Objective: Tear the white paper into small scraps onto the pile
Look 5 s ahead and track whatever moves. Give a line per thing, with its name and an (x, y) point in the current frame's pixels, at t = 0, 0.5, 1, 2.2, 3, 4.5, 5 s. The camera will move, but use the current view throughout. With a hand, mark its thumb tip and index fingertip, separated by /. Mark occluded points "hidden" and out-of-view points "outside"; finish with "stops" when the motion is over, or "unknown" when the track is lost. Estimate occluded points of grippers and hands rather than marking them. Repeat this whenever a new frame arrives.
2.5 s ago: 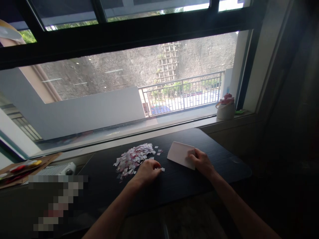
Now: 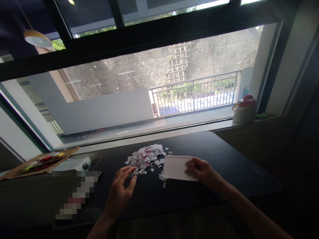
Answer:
white plastic scraper card: (179, 168) (181, 168) (182, 164) (196, 182) (178, 177) (181, 156) (186, 164)
small cluster of paper scraps: (162, 179) (171, 184) (173, 184) (171, 195) (176, 200) hidden hidden
left hand: (136, 176)/(137, 169) (115, 187)/(116, 181) stops
right hand: (187, 166)/(188, 168) (187, 164)/(190, 167) (187, 159)/(190, 162) (203, 174)/(203, 175) (183, 169)/(182, 169) (186, 153)/(187, 154) (192, 164)/(192, 165)

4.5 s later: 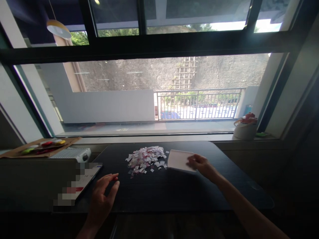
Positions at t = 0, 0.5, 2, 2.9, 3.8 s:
white plastic scraper card: (181, 161) (186, 169) (179, 196) (178, 198) (183, 174)
right hand: (187, 159)/(187, 160) (192, 169)/(191, 171) (187, 192)/(185, 192) (186, 194)/(184, 195) (188, 171)/(188, 173)

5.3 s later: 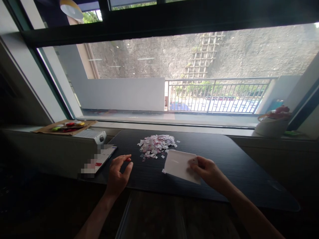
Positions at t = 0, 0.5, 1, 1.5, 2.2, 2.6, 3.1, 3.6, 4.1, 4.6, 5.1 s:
white plastic scraper card: (181, 166) (201, 171) (214, 176) (212, 178) (189, 177) (188, 182) (188, 180) (178, 155) (184, 150) (186, 154) (189, 151)
single white paper scrap: (164, 171) (180, 178) (195, 190) (196, 193) hidden hidden hidden hidden hidden hidden hidden
right hand: (190, 165)/(189, 167) (211, 169)/(208, 170) (220, 173)/(218, 174) (221, 176)/(218, 176) (197, 176)/(197, 179) (198, 179)/(196, 181) (196, 176)/(194, 178) (186, 154)/(184, 155) (193, 149)/(190, 150) (193, 151)/(191, 152) (197, 150)/(195, 151)

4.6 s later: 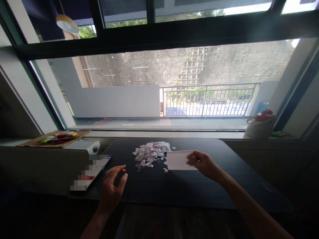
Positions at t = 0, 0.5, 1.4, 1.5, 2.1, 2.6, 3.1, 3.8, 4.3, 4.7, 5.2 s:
white plastic scraper card: (181, 161) (184, 157) (171, 156) (171, 160) (165, 159) (165, 160) (164, 156) (166, 171) (175, 186) (173, 184) (161, 178)
small cluster of paper scraps: hidden (169, 165) (173, 174) (173, 174) (173, 174) (173, 174) (173, 174) hidden hidden hidden hidden
right hand: (188, 157)/(187, 159) (192, 156)/(190, 156) (176, 154)/(175, 155) (176, 155)/(175, 157) (170, 157)/(171, 158) (169, 157)/(169, 159) (169, 156)/(167, 155) (171, 167)/(174, 170) (182, 183)/(182, 184) (180, 180)/(178, 180) (166, 173)/(167, 173)

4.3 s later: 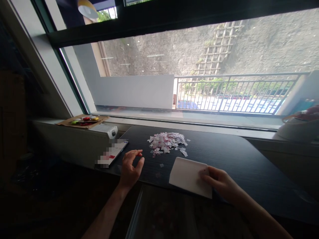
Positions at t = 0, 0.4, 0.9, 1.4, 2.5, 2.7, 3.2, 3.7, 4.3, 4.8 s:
white plastic scraper card: (190, 177) (188, 174) (176, 166) (173, 172) (213, 162) (219, 163) (197, 152) (223, 169) (223, 175) (227, 178)
small cluster of paper scraps: hidden hidden hidden hidden (193, 170) (197, 172) (197, 176) (207, 188) (207, 191) (209, 196)
right hand: (199, 175)/(198, 176) (196, 171)/(194, 172) (182, 163)/(183, 163) (181, 169)/(179, 168) (222, 159)/(220, 162) (231, 162)/(230, 165) (205, 151)/(204, 153) (234, 167)/(230, 169) (235, 175)/(230, 172) (241, 179)/(234, 176)

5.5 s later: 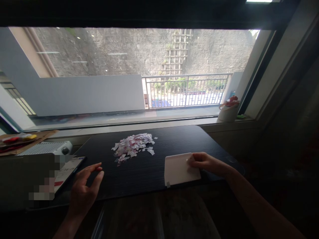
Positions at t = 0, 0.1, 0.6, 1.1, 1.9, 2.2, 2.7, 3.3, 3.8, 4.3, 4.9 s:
white plastic scraper card: (181, 169) (183, 170) (163, 145) (161, 144) (186, 153) (185, 156) (185, 157) (180, 151) (179, 161) (184, 168) (169, 146)
small cluster of paper scraps: hidden hidden (149, 150) (160, 161) (160, 161) (160, 161) (160, 161) (160, 165) (162, 171) (157, 167) (157, 167)
right hand: (189, 164)/(186, 163) (191, 166)/(188, 165) (169, 143)/(170, 145) (166, 143)/(166, 144) (192, 151)/(188, 150) (191, 153)/(189, 154) (193, 153)/(190, 154) (185, 150)/(183, 150) (186, 159)/(185, 157) (190, 164)/(187, 163) (173, 145)/(174, 145)

